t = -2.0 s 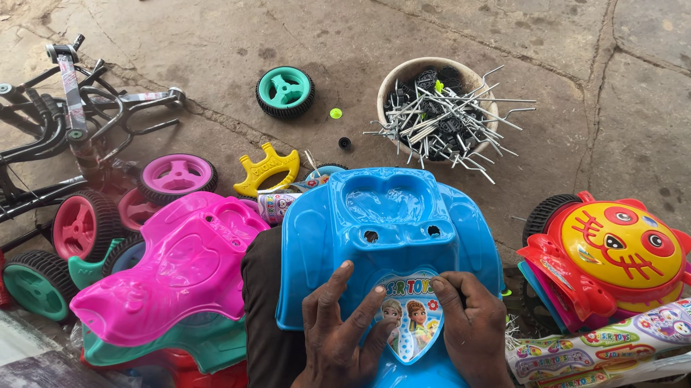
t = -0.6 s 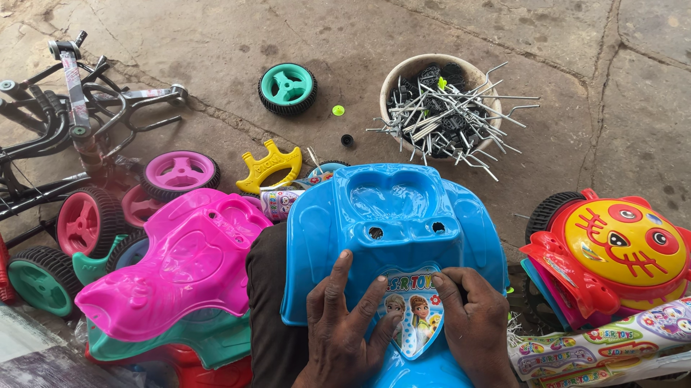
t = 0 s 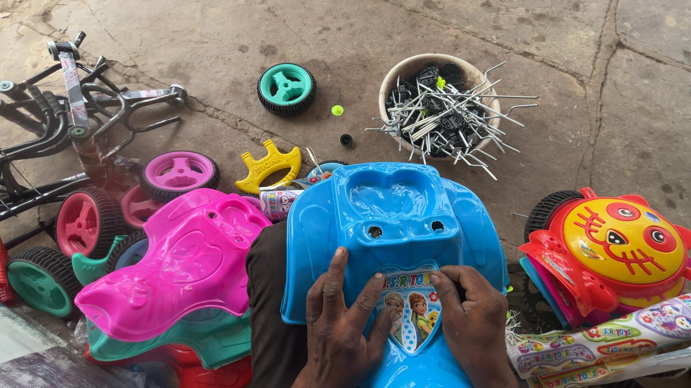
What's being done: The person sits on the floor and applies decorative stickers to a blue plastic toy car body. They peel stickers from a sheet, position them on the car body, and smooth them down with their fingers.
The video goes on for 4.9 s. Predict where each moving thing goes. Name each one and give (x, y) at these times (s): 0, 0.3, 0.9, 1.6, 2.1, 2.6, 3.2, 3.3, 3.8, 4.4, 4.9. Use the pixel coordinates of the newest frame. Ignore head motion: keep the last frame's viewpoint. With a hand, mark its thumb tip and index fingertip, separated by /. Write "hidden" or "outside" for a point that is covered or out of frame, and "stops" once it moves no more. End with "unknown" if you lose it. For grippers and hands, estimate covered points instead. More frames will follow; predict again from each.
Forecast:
heart-shaped cartoon sticker: (410, 306) (408, 305) (409, 300) (407, 301) (408, 295) (409, 299) (401, 292) (400, 292) (400, 288) (398, 277) (392, 292)
left hand: (391, 312)/(379, 279) (394, 311)/(377, 276) (401, 314)/(377, 275) (405, 319)/(377, 274) (409, 320)/(379, 273) (407, 354)/(401, 304) outside/(409, 327) outside/(409, 337) (402, 387)/(412, 313) (419, 376)/(424, 314) outside/(417, 350)
right hand: (436, 277)/(437, 277) (432, 277)/(435, 276) (432, 275)/(437, 271) (422, 278)/(479, 237) (426, 302)/(468, 228) (427, 283)/(465, 237) (417, 272)/(463, 240) (415, 272)/(462, 240) (418, 267)/(463, 236) (428, 263)/(474, 235) (425, 267)/(472, 240)

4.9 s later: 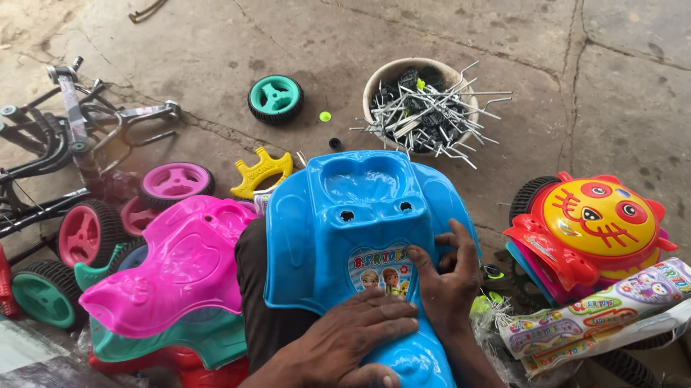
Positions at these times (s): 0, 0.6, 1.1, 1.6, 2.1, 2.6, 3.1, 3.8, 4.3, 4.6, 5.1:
blue plastic toy car body: (376, 252) (383, 253) (386, 255) (386, 254) (386, 254) (359, 246) (352, 254) (368, 252) (371, 253) (373, 249) (387, 251)
heart-shaped cartoon sticker: (381, 276) (391, 278) (394, 272) (397, 266) (399, 278) (374, 273) (369, 283) (385, 273) (383, 272) (385, 260) (394, 272)
left hand: (390, 382)/(407, 328) (367, 287)/(360, 264) (373, 290)/(367, 262) (346, 301)/(333, 281) (319, 293)/(333, 265) (323, 271)/(356, 237) (327, 278)/(354, 248) (332, 271)/(351, 244) (335, 275)/(343, 242) (337, 268)/(352, 245) (349, 299)/(366, 274)
right hand: (412, 253)/(454, 224) (407, 258)/(450, 209) (406, 284)/(438, 211) (438, 222)/(462, 199) (414, 250)/(459, 212) (352, 229)/(390, 175) (347, 248)/(389, 178) (399, 258)/(409, 189) (404, 267)/(428, 193) (408, 269)/(447, 218) (411, 358)/(402, 314)

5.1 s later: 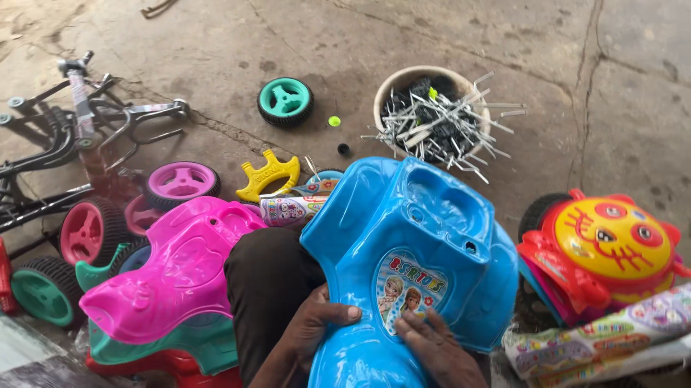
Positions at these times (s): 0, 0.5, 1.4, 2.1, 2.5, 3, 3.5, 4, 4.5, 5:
blue plastic toy car body: (402, 269) (401, 270) (316, 186) (267, 156) stops
colorful sticker sheet: (292, 210) (292, 210) (292, 210) (329, 192) (321, 197) (372, 205) (403, 186) (383, 157) (370, 151) (374, 148)
heart-shaped cartoon sticker: (408, 291) (398, 282) (320, 196) (285, 161) stops
blue teardrop flower sticker: hidden hidden hidden hidden hidden hidden hidden hidden (422, 155) (439, 137)
left hand: (356, 313)/(373, 286) (358, 309)/(369, 280) (296, 204)/(292, 210) (267, 213)/(246, 207) (327, 229)/(316, 228) (356, 194)/(365, 184) (405, 192)/(406, 170) (371, 186)/(367, 180) (349, 190)/(352, 175) (329, 181)/(329, 169)
right hand: (417, 376)/(408, 330) (408, 340)/(394, 296) (339, 204)/(335, 203) (369, 184)/(385, 183) (356, 197)/(356, 189) (432, 251)/(430, 216) (429, 182)/(421, 166) (408, 185)/(404, 181) (417, 179)/(412, 169) (439, 170)/(437, 157)

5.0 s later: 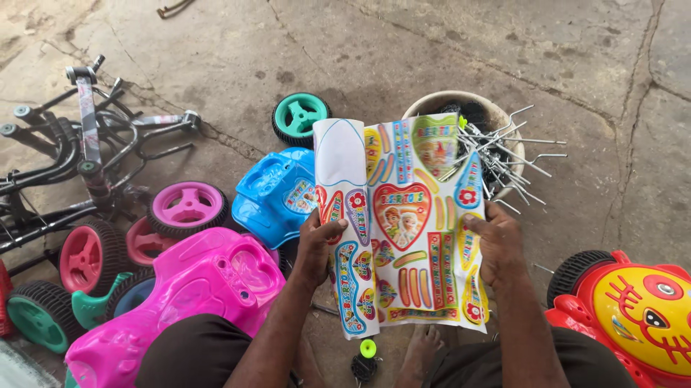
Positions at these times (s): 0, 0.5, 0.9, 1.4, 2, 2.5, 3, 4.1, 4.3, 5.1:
colorful sticker sheet: (399, 224) (416, 214) (423, 220) (426, 219) (428, 218) (423, 220) (420, 219) (374, 242) (368, 246) (399, 258)
blue teardrop flower sticker: (469, 183) (512, 174) (529, 178) (530, 180) (531, 180) (525, 184) (522, 182) hidden hidden hidden
left hand: (343, 224)/(344, 206) (340, 219)/(335, 202) (333, 216)/(325, 206) (338, 214)/(331, 203) (339, 221)/(337, 206) (337, 222)/(334, 203) (331, 217)/(328, 201) (397, 284)/(394, 266) (380, 248)/(397, 216) (353, 226)/(351, 222)
right hand: (464, 217)/(463, 200) (507, 207)/(510, 190) (524, 210)/(529, 194) (525, 210)/(532, 196) (527, 210)/(534, 198) (521, 213)/(528, 199) (523, 212)/(526, 200) (417, 219)/(409, 218) (409, 239)/(404, 233) (431, 237)/(443, 230)

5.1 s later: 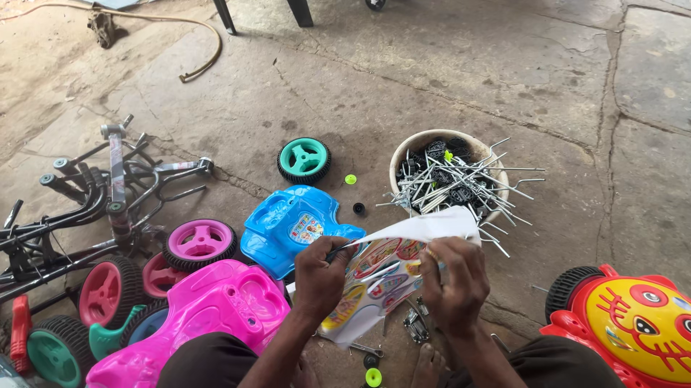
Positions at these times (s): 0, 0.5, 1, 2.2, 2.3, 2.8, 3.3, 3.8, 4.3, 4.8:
colorful sticker sheet: (391, 269) (369, 293) (370, 289) (370, 268) (373, 268) (370, 270) (376, 267) (369, 278) stops
blue teardrop flower sticker: hidden (367, 271) (366, 275) (354, 287) (357, 289) (365, 285) stops
left hand: (351, 248)/(350, 246) (362, 263)/(370, 268) (362, 263)/(371, 266) (347, 252)/(357, 254) (353, 257)/(365, 260) (367, 278)/(375, 266) (368, 273)/(368, 258) stops
right hand: (421, 253)/(430, 245) (382, 265)/(380, 253) (374, 273)/(380, 249) (374, 283)/(378, 264) (374, 283)/(376, 263) (378, 281)/(380, 261) (377, 280)/(380, 265) (381, 278)/(377, 263) (374, 285)/(376, 271) (378, 279)/(379, 269)

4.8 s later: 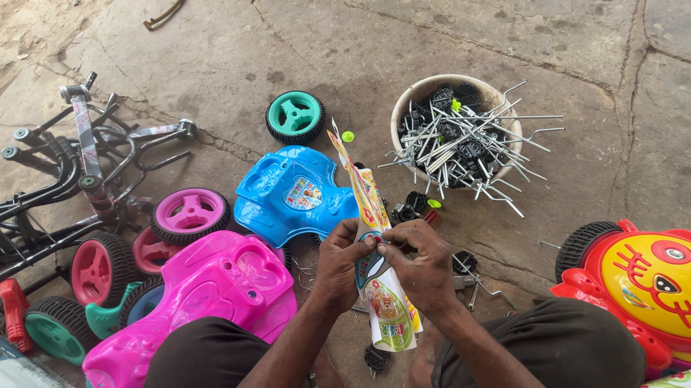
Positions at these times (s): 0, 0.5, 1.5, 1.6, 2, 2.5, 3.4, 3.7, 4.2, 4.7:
blue plastic toy car body: (296, 195) (296, 195) (296, 195) (296, 195) (296, 195) (298, 191) (332, 283) (397, 332) (386, 357) (367, 360)
colorful sticker sheet: (376, 248) (375, 246) (369, 237) (378, 247) (401, 258) (401, 258) (401, 258) hidden hidden hidden
heart-shaped cartoon sticker: (303, 194) (303, 194) (303, 194) (303, 194) (303, 194) (309, 191) (354, 293) (410, 344) (418, 366) (410, 369)
blue teardrop flower sticker: (369, 259) (370, 260) (407, 235) (411, 231) (409, 230) (401, 253) (398, 259) (379, 254) (359, 248) (353, 256)
left hand: (371, 238)/(369, 224) (359, 222)/(362, 225) (358, 221)/(361, 220) (382, 237)/(385, 235) (296, 212)/(291, 214) (267, 213)/(248, 221) (291, 207)/(296, 183) (321, 241)/(332, 224) (323, 248)/(353, 217) (337, 275)/(349, 220)
right hand: (382, 249)/(383, 237) (386, 254)/(389, 246) (432, 234)/(434, 228) (438, 228)/(440, 220) (433, 225)/(436, 216) (417, 246)/(416, 232) (418, 251)/(412, 228) (397, 248)/(393, 224) (370, 240)/(368, 219) (365, 246)/(367, 224)

